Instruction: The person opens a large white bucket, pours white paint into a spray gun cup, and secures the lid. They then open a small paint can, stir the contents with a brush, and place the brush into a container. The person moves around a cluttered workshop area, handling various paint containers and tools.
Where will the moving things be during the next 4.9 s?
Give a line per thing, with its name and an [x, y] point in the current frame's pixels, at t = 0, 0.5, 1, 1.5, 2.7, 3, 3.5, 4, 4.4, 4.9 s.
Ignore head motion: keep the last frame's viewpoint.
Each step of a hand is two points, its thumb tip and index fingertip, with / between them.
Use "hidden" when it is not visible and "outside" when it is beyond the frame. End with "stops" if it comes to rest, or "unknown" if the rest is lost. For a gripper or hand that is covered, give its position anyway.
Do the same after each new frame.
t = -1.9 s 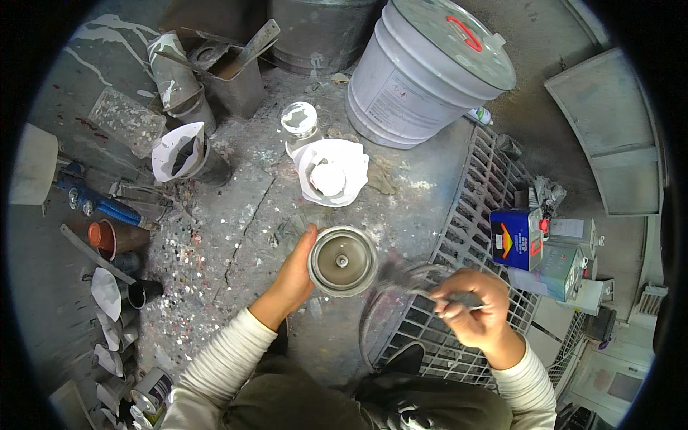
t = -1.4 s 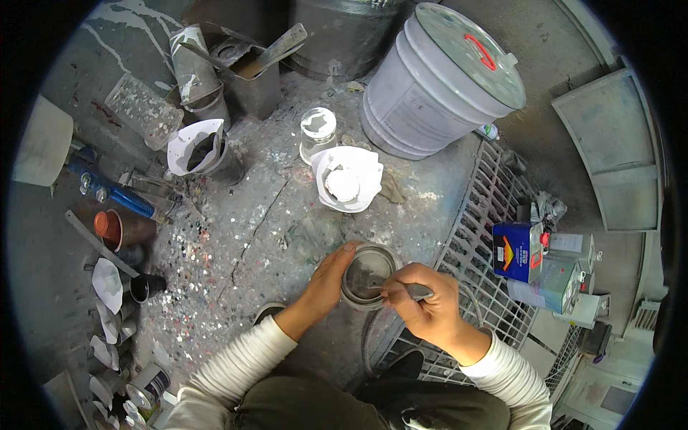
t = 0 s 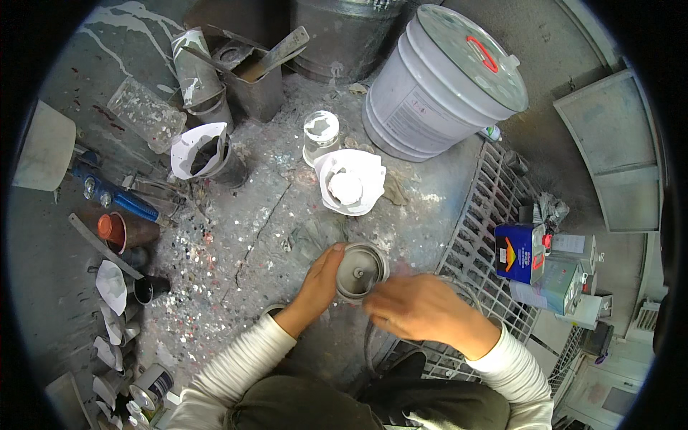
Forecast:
round spray gun cup lid: [359, 271] [356, 279] [360, 286] [358, 274] [355, 273] [354, 268] [365, 263] [371, 275] [377, 278] [379, 278]
small gray paintbrush: [389, 295] [380, 287] [379, 271] [395, 259] [375, 272] [391, 270] [404, 259] [397, 261] [420, 260] [409, 262]
left hand: [338, 244]/[357, 247] [331, 248]/[349, 252] [341, 256]/[355, 258] [337, 252]/[353, 250] [329, 246]/[352, 245] [323, 243]/[346, 241] [329, 253]/[362, 248] [345, 285]/[360, 256] [363, 315]/[369, 242] [365, 318]/[368, 239]
right hand: [376, 311]/[372, 302] [384, 304]/[384, 286] [377, 276]/[376, 261] [395, 247]/[400, 251] [372, 268]/[374, 264] [387, 273]/[389, 264] [394, 256]/[399, 253] [392, 259]/[405, 259] [401, 244]/[421, 255] [398, 257]/[417, 261]

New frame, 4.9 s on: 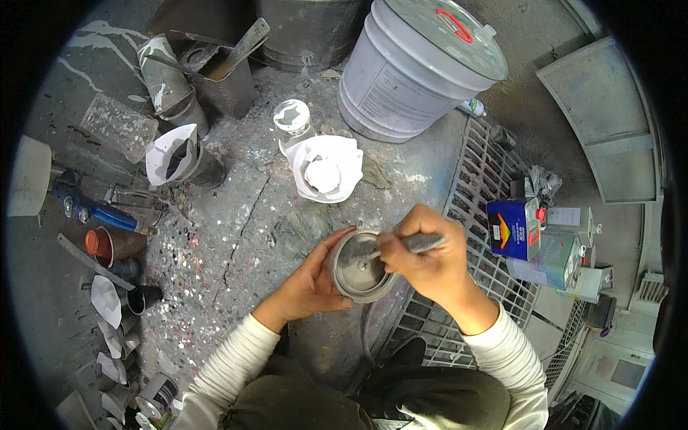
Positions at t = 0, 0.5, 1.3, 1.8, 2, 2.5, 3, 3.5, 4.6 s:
round spray gun cup lid: [363, 266] [360, 257] [347, 251] [351, 256] [346, 254] [245, 158] outside outside [496, 210]
small gray paintbrush: [391, 247] [401, 245] [391, 244] [382, 252] [374, 252] [422, 244] [388, 274] [370, 288] hidden
left hand: [352, 309]/[349, 226] [360, 301]/[348, 223] [352, 289]/[330, 219] [352, 296]/[339, 225] [350, 294]/[336, 224] [252, 194]/[231, 147] outside outside [437, 20]/[402, 2]
right hand: [379, 242]/[399, 245] [392, 238]/[416, 254] [387, 240]/[403, 245] [371, 252]/[382, 245] [368, 250]/[380, 248] [406, 236]/[408, 238] [376, 272]/[378, 273] [362, 294]/[361, 281] [519, 227]/[503, 208]

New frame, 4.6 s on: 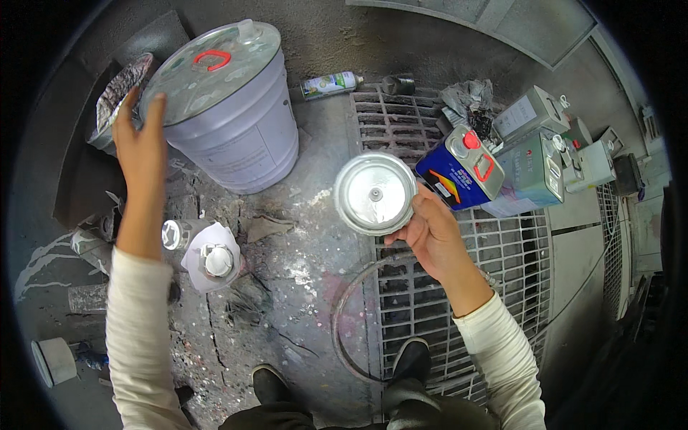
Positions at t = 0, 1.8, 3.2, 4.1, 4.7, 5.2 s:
round spray gun cup lid: [375, 193] [390, 286] [398, 281] [357, 284] [298, 323] [280, 329]
large white bucket with red handle: [224, 105] [351, 173] [350, 177] [223, 150] stops
left hand: [169, 96]/[155, 98] [369, 276]/[390, 267] [357, 238]/[378, 219] [141, 141]/[131, 130] [277, 370]/[266, 329] [272, 383]/[257, 349]
right hand: [416, 194]/[388, 183] [412, 287]/[400, 277] [423, 281]/[406, 271] [387, 277]/[362, 267] [319, 299]/[303, 291] [300, 307]/[282, 296]

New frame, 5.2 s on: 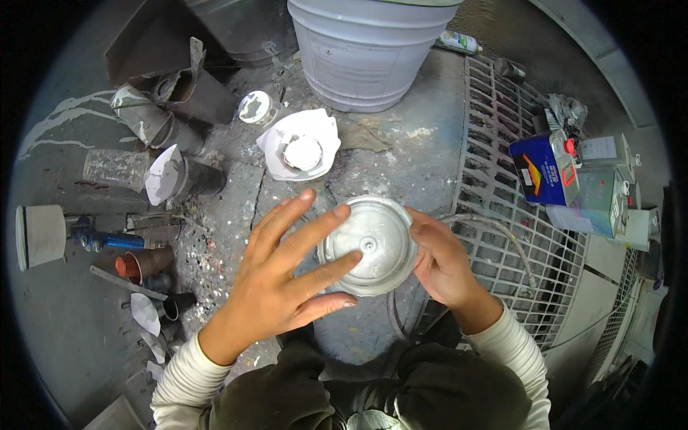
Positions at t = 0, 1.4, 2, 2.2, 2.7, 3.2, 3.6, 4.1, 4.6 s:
round spray gun cup lid: [368, 245] [372, 243] [359, 293] [362, 270] [374, 224] [364, 237] [291, 170] [199, 41] [196, 42]
left hand: [347, 308]/[354, 258] [358, 246]/[360, 228] [356, 285]/[364, 273] [349, 271]/[358, 259] [281, 254]/[278, 248] [305, 291]/[307, 287] [330, 308]/[328, 304] [344, 310]/[341, 308] [350, 309]/[346, 307]
right hand: [408, 225]/[380, 209] [403, 239]/[379, 223] [404, 251]/[381, 251] [407, 241]/[377, 232] [427, 218]/[387, 208] [398, 219]/[368, 218] [313, 139]/[288, 147] [194, 16]/[193, 33] [167, 59]/[193, 28]

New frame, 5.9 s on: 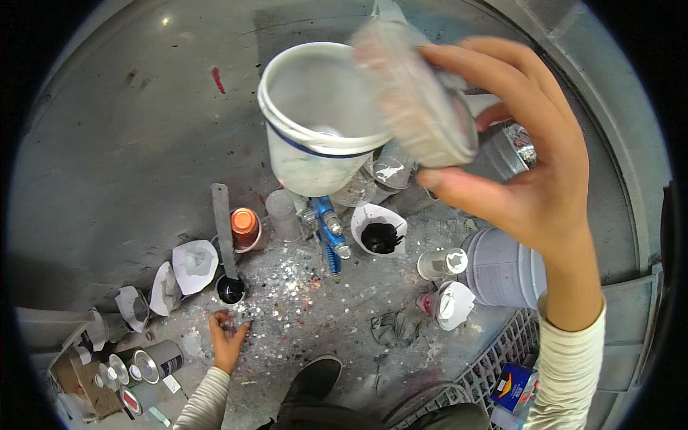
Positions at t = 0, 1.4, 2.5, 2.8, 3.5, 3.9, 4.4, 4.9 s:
round spray gun cup lid: [414, 95] [294, 68] stops
small cup of black paint: [230, 289] [402, 335] [478, 335] [475, 332] [472, 343] [468, 338] [460, 357] [314, 331]
long flat metal stirring stick: [225, 233] [487, 337] [507, 355] [523, 360] [499, 357] [514, 356] [479, 349] [543, 248]
left hand: [246, 327]/[227, 314] [394, 356]/[403, 310] [455, 360]/[481, 311] [452, 358]/[476, 307] [444, 373]/[469, 315] [445, 364]/[461, 310] [424, 379]/[445, 322] [309, 351]/[297, 301]
right hand: [447, 174]/[446, 62] [482, 331]/[469, 325] [525, 366]/[524, 355] [534, 371]/[532, 358] [523, 363]/[519, 351] [551, 369]/[536, 357] [516, 338]/[510, 340] [540, 246]/[529, 248]

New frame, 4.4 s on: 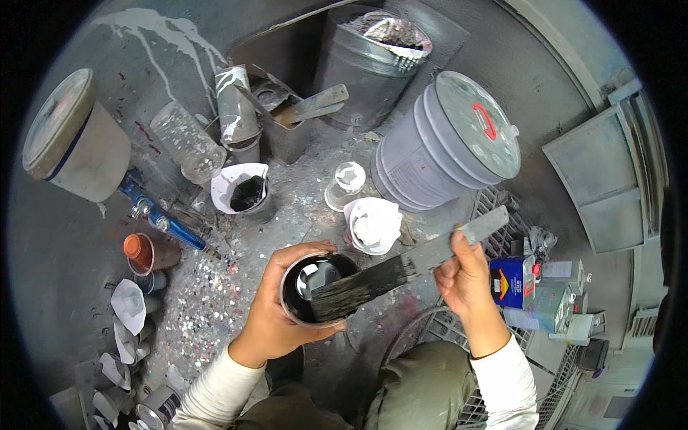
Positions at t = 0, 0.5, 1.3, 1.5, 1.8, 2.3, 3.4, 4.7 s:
small cup of black paint: [320, 289] [212, 316] [165, 310] [163, 306] [168, 300] stops
long flat metal stirring stick: [414, 263] [432, 110] [312, 114] [312, 114] [312, 114] [312, 114] hidden hidden
left hand: [345, 326]/[319, 250] [244, 338]/[211, 295] [193, 315]/[165, 303] [188, 309]/[162, 299] [189, 307]/[163, 295] [232, 429]/[237, 418] unknown
right hand: [457, 231]/[454, 237] [420, 106]/[414, 118] [387, 263]/[383, 254] [422, 302]/[416, 290] [447, 352]/[428, 325] outside/[462, 429] unknown

